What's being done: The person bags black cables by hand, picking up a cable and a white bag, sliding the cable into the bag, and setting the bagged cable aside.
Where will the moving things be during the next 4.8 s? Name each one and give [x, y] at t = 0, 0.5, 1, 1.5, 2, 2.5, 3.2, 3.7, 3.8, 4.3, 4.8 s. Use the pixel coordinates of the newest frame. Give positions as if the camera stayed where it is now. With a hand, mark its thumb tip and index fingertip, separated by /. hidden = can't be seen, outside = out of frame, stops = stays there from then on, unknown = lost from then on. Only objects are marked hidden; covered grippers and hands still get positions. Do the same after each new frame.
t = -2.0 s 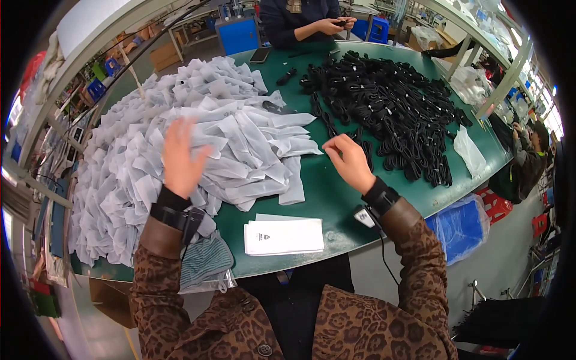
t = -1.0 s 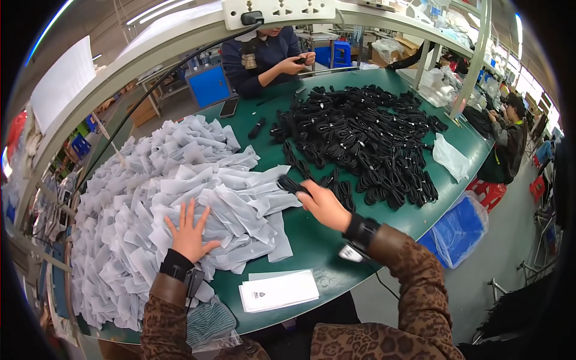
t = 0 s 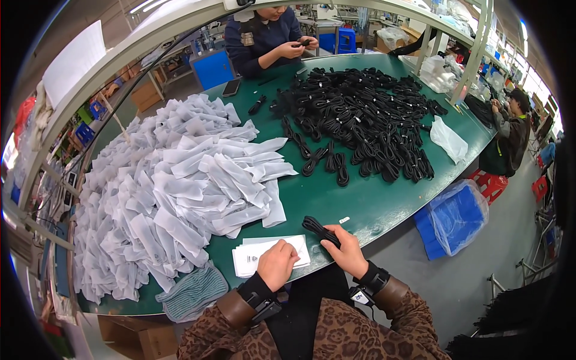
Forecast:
coiled black cable: [322, 231] [316, 240] [318, 240] [318, 244] [318, 251] [287, 233] hidden hidden hidden hidden hidden
coiled black cable: [341, 169] [341, 169] [341, 169] [341, 169] [341, 169] [341, 169] [339, 185] [321, 221] [320, 225] [315, 245] [311, 252]
small white bag: [271, 256] [270, 248] [271, 250] [272, 248] [273, 240] [285, 242] hidden hidden hidden hidden hidden
left hand: [297, 256]/[292, 254] [289, 248]/[287, 247] [298, 253]/[295, 248] [291, 247]/[289, 247] [295, 250]/[294, 248] [271, 222]/[270, 224] [256, 229]/[255, 218] [298, 247]/[295, 245] stops
right hand: [323, 240]/[326, 225] [327, 246]/[324, 232] [328, 249]/[324, 234] [329, 251]/[325, 237] [325, 256]/[318, 241] [309, 230]/[299, 216] [347, 195]/[344, 175] [332, 229]/[324, 211] [332, 234]/[323, 217] [335, 251]/[316, 238] [328, 254]/[314, 246]

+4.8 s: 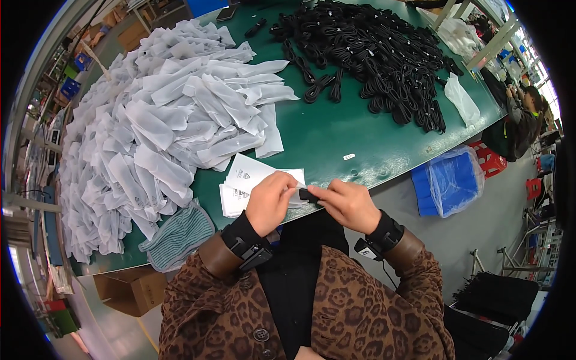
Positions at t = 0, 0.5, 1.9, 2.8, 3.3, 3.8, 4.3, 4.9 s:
coiled black cable: [309, 195] [296, 177] [155, 128] hidden hidden hidden hidden hidden
coiled black cable: [318, 88] [318, 88] [311, 93] [305, 111] [327, 170] [314, 192] [291, 185] hidden
small white bag: [263, 180] [277, 184] [158, 131] hidden hidden hidden hidden hidden
small white bag: hidden hidden [265, 193] [265, 193] [264, 191] [263, 192] [282, 199] hidden
left hand: [290, 188]/[288, 187] [278, 173]/[276, 172] [142, 96]/[148, 98] [254, 173]/[255, 158] [296, 191]/[291, 187] [290, 189]/[287, 186] [284, 172]/[282, 172] [263, 183]/[265, 170]
right hand: [328, 199]/[313, 189] [307, 182]/[301, 170] [320, 97]/[317, 87] [316, 121]/[318, 115] [336, 178]/[332, 162] [327, 198]/[321, 183] [309, 190]/[306, 175] [394, 99]/[405, 91]

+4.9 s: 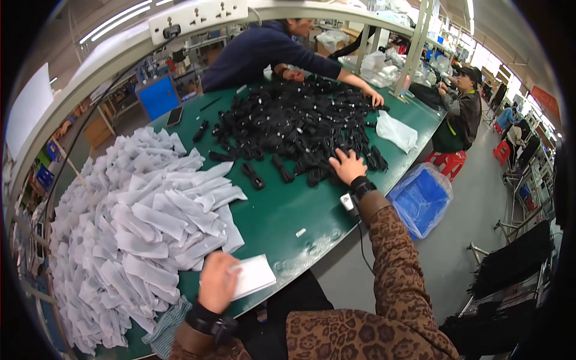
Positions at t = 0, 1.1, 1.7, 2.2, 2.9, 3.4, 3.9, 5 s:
coiled black cable: hidden [315, 180] [284, 248] [281, 268] [261, 266] [190, 239] hidden hidden
bunch of black cables: [337, 168] [301, 176] [316, 184] stops
small white bag: [245, 278] [238, 280] [238, 274] [241, 266] [250, 272] [187, 238] hidden hidden
left hand: [234, 271]/[233, 260] [255, 271]/[252, 271] [257, 265]/[253, 263] [255, 269]/[256, 266] [248, 268]/[243, 266] [155, 231]/[157, 220] [215, 347]/[217, 340] [199, 332]/[200, 329]
right hand: [333, 161]/[341, 149] [302, 188]/[309, 184] [299, 251]/[299, 242] [293, 269]/[291, 262] [267, 273]/[262, 260] [262, 255]/[259, 246] [322, 250]/[325, 254] [318, 319]/[318, 317]

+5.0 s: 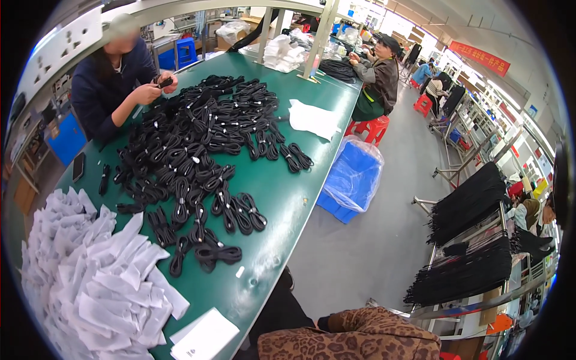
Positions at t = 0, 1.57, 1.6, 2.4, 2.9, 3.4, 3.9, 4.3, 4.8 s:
coiled black cable: [220, 254] [220, 254] [220, 254] [220, 254] [220, 254] [225, 251] [229, 248] [233, 245] [241, 255]
pair of coiled black cables: [296, 157] [296, 157] [296, 157] [296, 157] [247, 181] hidden hidden hidden hidden
left hand: outside [190, 350]/[190, 347] [191, 350]/[191, 347] outside outside [211, 349]/[177, 328] [204, 347]/[177, 343] outside outside
right hand: [294, 325]/[294, 322] [306, 283]/[307, 282] [307, 284]/[309, 283] [300, 166]/[304, 149] [244, 201]/[236, 176] [231, 257]/[207, 249] [232, 241]/[216, 239] [246, 248]/[234, 237] [250, 254]/[237, 245]

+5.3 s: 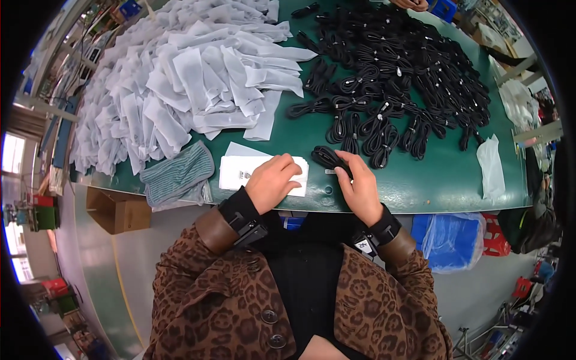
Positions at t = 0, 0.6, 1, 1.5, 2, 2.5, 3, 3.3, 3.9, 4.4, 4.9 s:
coiled black cable: [330, 160] [326, 179] [316, 190] [307, 171] [288, 141] hidden hidden hidden hidden hidden hidden
coiled black cable: [306, 108] [306, 108] [306, 108] [306, 108] [304, 108] [302, 109] [317, 108] [327, 158] [315, 164] [330, 166] [313, 181]
small white bag: [262, 175] [264, 174] [258, 172] [274, 192] [275, 150] [197, 48] hidden hidden hidden hidden hidden
small white bag: hidden hidden hidden hidden [264, 174] [264, 174] [264, 174] [271, 170] [264, 171] [273, 168] [262, 158]
left hand: [297, 183]/[298, 174] [295, 175]/[293, 172] [298, 179]/[298, 176] [298, 159]/[293, 156] [288, 109]/[288, 112] [200, 46]/[206, 43] [300, 185]/[298, 176] [299, 180]/[297, 174] [286, 172]/[284, 168] [293, 169]/[292, 168] [293, 171]/[292, 169]
right hand: [339, 169]/[339, 153] [336, 189]/[335, 170] [325, 193]/[325, 176] [313, 180]/[316, 162] [307, 141]/[304, 124] [315, 110]/[311, 94] [321, 123]/[321, 102] [327, 170]/[331, 144] [320, 175]/[320, 151] [331, 180]/[332, 155] [325, 188]/[316, 168]

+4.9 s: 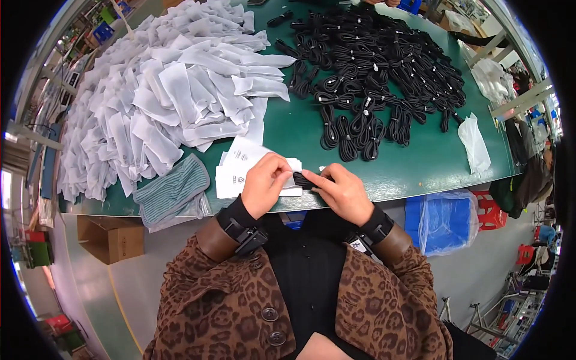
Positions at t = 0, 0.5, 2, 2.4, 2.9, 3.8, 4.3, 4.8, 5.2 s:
coiled black cable: [328, 129] [328, 129] [320, 144] [313, 170] [312, 185] [295, 151] [294, 165] [212, 69] hidden
small white bag: [256, 164] [281, 179] hidden hidden hidden hidden hidden hidden hidden
small white bag: hidden hidden [258, 178] [258, 178] [264, 166] [281, 156] [291, 167] [213, 69] [204, 65]
left hand: [287, 175]/[285, 172] [292, 168]/[289, 164] [295, 183]/[293, 176] [285, 173]/[282, 170] [290, 176]/[289, 175] [292, 138]/[296, 138] [288, 131]/[304, 134] [182, 84]/[184, 74] [294, 183]/[293, 174]
right hand: [320, 187]/[309, 168] [310, 180]/[311, 167] [327, 153]/[326, 138] [324, 182]/[319, 160] [315, 189]/[308, 173] [306, 161]/[312, 149] [307, 158]/[307, 154] [344, 139]/[348, 129] [350, 155]/[353, 141]

